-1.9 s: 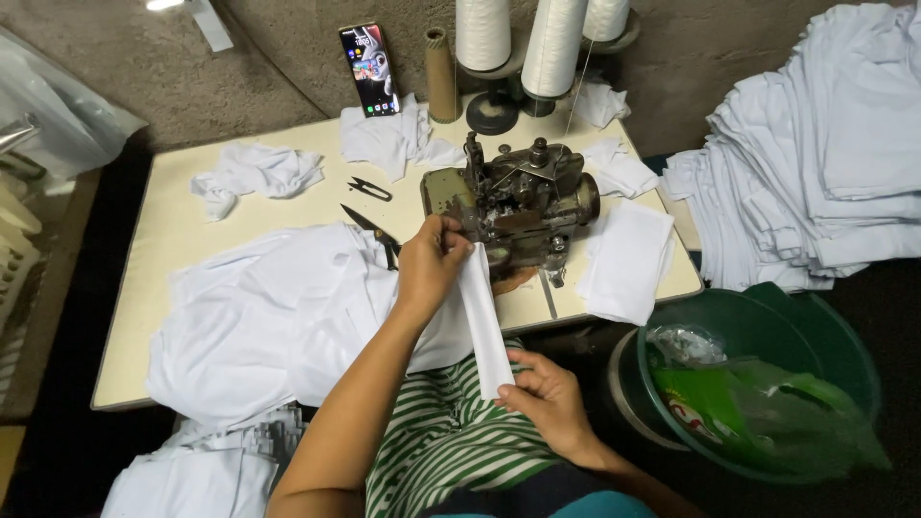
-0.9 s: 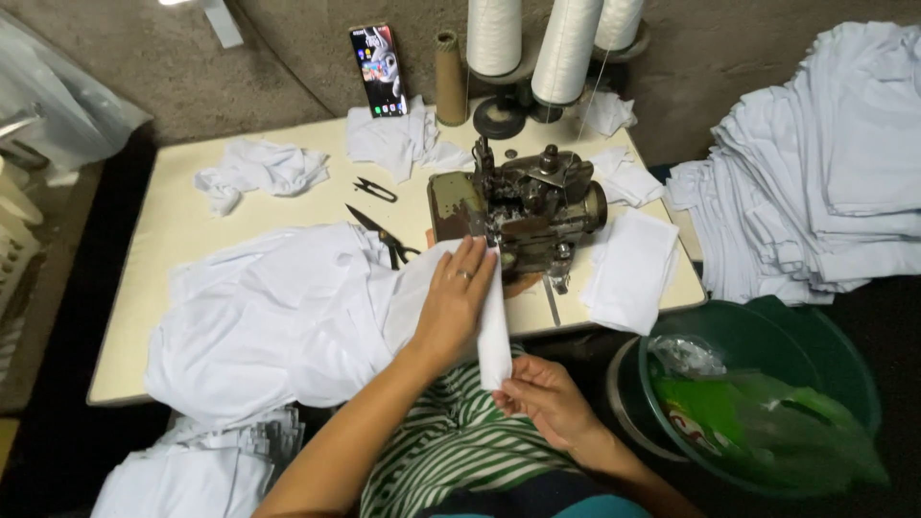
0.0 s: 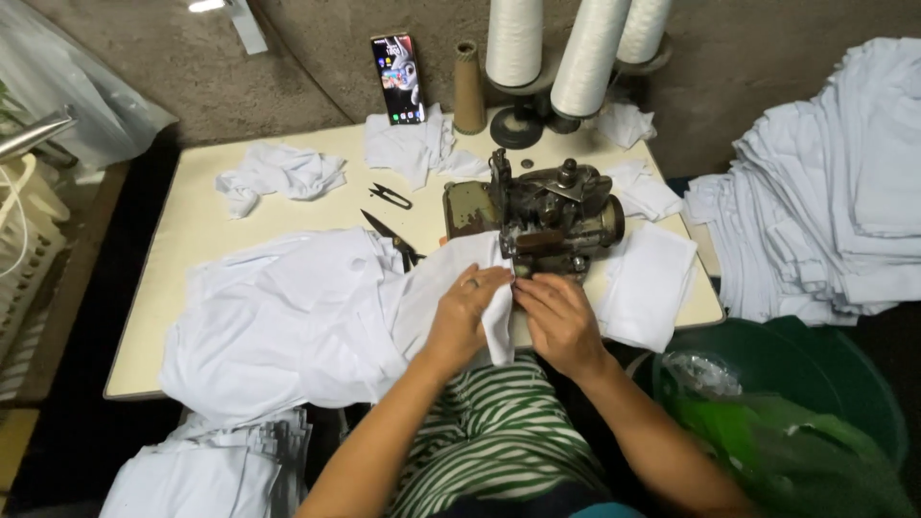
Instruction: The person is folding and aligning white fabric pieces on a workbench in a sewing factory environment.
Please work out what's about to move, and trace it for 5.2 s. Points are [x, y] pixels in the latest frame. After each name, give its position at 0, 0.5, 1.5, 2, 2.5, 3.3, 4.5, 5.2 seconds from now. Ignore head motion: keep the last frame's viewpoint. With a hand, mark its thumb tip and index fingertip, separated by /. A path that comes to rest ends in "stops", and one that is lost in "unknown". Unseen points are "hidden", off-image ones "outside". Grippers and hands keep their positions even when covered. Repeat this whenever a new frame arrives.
large white fabric panel: [410, 305] [412, 295] [413, 284] [412, 278] [409, 282] [405, 310] [382, 370] [314, 331]
white fabric cuff strip: [498, 302] [495, 286] [496, 254] [486, 226] [467, 221] [480, 291] hidden hidden
left hand: [505, 301]/[512, 278] [509, 295]/[510, 272] [500, 292]/[511, 278] [505, 281]/[506, 276] [503, 265]/[504, 255] [532, 286]/[520, 279] [408, 409]/[413, 404] [206, 285]/[185, 252]
right hand: [531, 301]/[513, 293] [527, 298]/[512, 294] [524, 295]/[515, 295] [528, 295]/[518, 285] [543, 332]/[548, 314] [516, 332]/[510, 325] [404, 415]/[407, 401] [390, 392]/[383, 345]

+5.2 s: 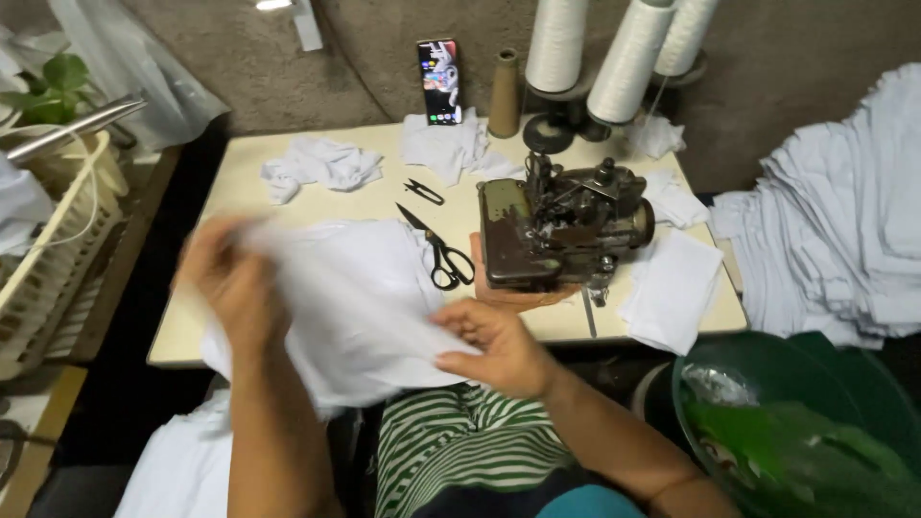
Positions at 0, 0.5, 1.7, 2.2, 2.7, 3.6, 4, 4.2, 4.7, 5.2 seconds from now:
large white fabric panel: [353, 309] [434, 321] stops
white fabric cuff strip: [672, 289] [672, 289] [675, 284] [674, 289] [679, 296] [685, 299] [804, 280] [662, 352] [550, 315] [509, 344]
left hand: [270, 251]/[256, 219] [523, 257]/[520, 251] [643, 312]/[636, 296] [654, 309]/[643, 295] [638, 317]/[637, 311] [642, 326]/[639, 314] [645, 328]/[641, 303] [647, 368]/[646, 295] [499, 307]/[499, 310] [474, 276]/[468, 296]
right hand: [432, 361]/[427, 319] [502, 352]/[494, 349] [655, 320]/[654, 316] [670, 316]/[669, 312] [719, 292]/[722, 296] [723, 269]/[724, 276] [805, 276]/[833, 264] [660, 353]/[637, 325] [606, 292]/[607, 266] [560, 390]/[545, 369]

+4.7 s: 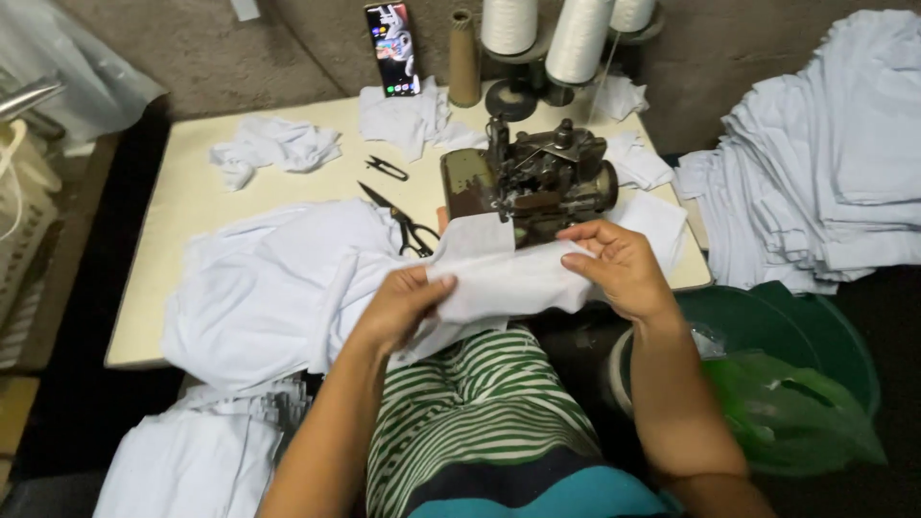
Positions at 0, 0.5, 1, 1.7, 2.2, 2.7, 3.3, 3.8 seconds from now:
large white fabric panel: [396, 281] [396, 281] [396, 281] [396, 281] [396, 281] [396, 281] [402, 297] [408, 303]
white fabric cuff strip: [509, 283] [472, 315] [493, 314] [484, 288] [499, 295] [498, 297] [502, 299] [498, 283]
left hand: [460, 279]/[461, 282] [434, 250]/[429, 271] [460, 247]/[447, 262] [445, 218]/[441, 215] [488, 227]/[480, 208] [483, 223]/[480, 209] [533, 265]/[508, 221] [495, 296]/[493, 293]
right hand: [565, 257]/[565, 231] [527, 357]/[511, 338] [522, 386]/[515, 373] [531, 352]/[531, 358] [505, 362]/[507, 357] [510, 364]/[506, 363] [508, 359]/[507, 350] [504, 355]/[507, 348]

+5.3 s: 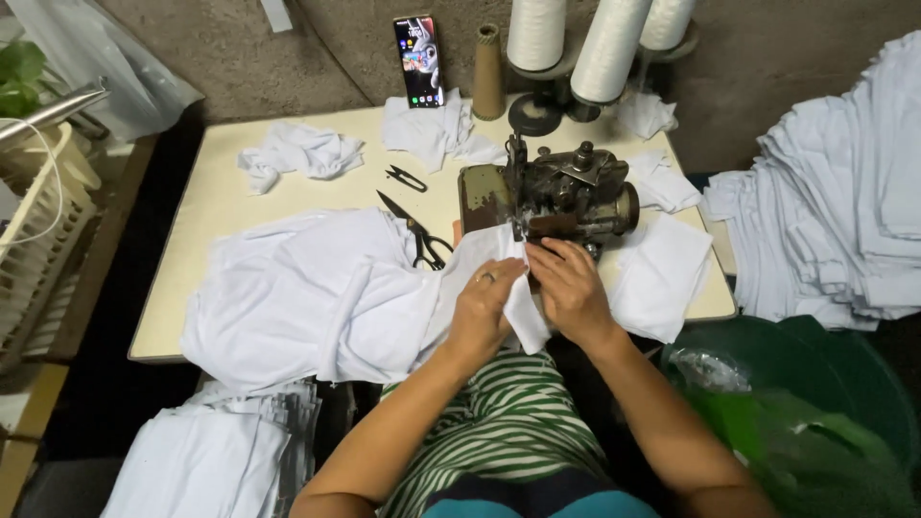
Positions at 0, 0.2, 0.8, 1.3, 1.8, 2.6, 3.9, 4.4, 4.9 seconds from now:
large white fabric panel: [424, 305] [424, 301] [418, 289] [419, 288] [419, 283] [414, 278] [402, 304] [346, 196] [280, 143]
white fabric cuff strip: [521, 295] [507, 283] [507, 260] [508, 242] [502, 222] [483, 200] [458, 354] hidden hidden
left hand: [525, 289]/[526, 268] [521, 278]/[524, 258] [523, 278]/[523, 259] [513, 277]/[523, 263] [515, 268]/[516, 264] [516, 256]/[515, 251] [431, 302]/[400, 269] [306, 179]/[293, 181] [398, 351]/[393, 332]
right hand: [543, 269]/[523, 258] [539, 279]/[522, 270] [531, 271]/[521, 270] [535, 271]/[524, 271] [535, 276]/[523, 275] [543, 317]/[553, 282] [500, 373]/[495, 363] [474, 381]/[471, 371] [475, 399]/[450, 384]

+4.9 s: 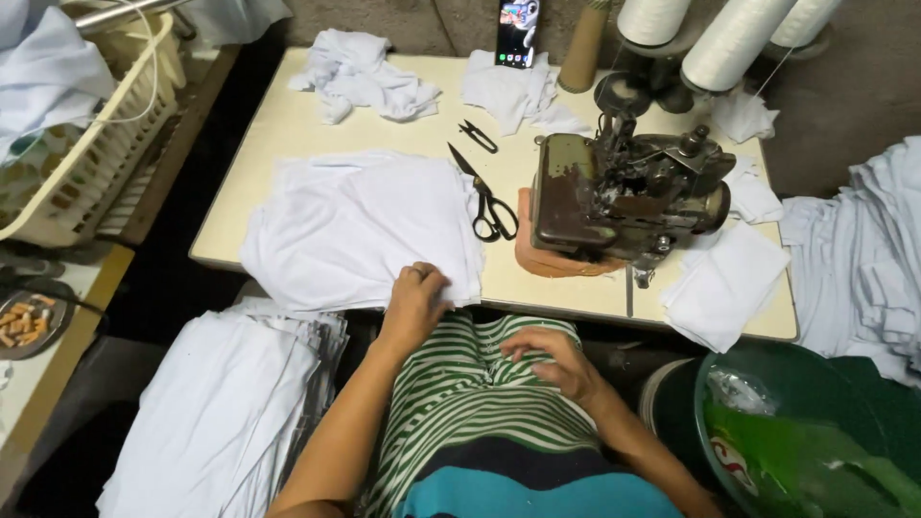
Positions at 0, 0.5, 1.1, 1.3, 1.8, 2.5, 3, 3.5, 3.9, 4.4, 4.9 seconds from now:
large white fabric panel: [363, 233] [363, 233] [355, 233] [353, 233] [344, 231] [383, 252] [449, 253] [454, 253] [432, 253] stops
white fabric cuff strip: [725, 283] [725, 283] [725, 283] [725, 283] [725, 283] [725, 283] [725, 283] [725, 283] [730, 274] [725, 286] [717, 300]
left hand: [449, 306]/[447, 286] [445, 284]/[443, 284] [443, 280]/[444, 280] [451, 289]/[449, 282] [379, 199]/[383, 198] [308, 106]/[306, 102] [582, 225]/[573, 219] [614, 263]/[611, 218] [662, 306]/[669, 292] [688, 308]/[679, 296] [683, 319]/[691, 302]
right hand: [529, 366]/[501, 347] [483, 312]/[480, 302] [461, 283]/[459, 283] [461, 277]/[456, 278] [466, 295]/[468, 302] [482, 300]/[481, 300] [541, 312]/[532, 310] [590, 311]/[586, 305] [690, 313]/[694, 316] [708, 316]/[709, 315] [745, 308]/[741, 301]

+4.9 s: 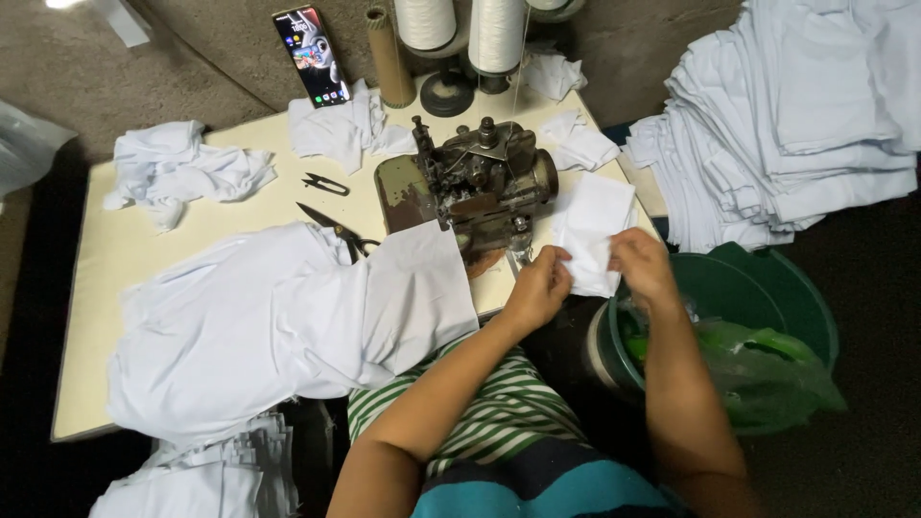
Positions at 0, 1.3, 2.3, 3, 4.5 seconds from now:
white fabric cuff strip: [593, 248] [523, 301] [434, 306] [425, 319] [452, 298]
left hand: [567, 279]/[568, 261] [473, 338]/[470, 317] [410, 324]/[350, 272] [399, 269]/[398, 265] [428, 231]/[425, 227]
right hand: [615, 246]/[609, 241] [583, 255]/[580, 232] [464, 306]/[453, 282] [453, 325]/[450, 322] [483, 358]/[483, 363]

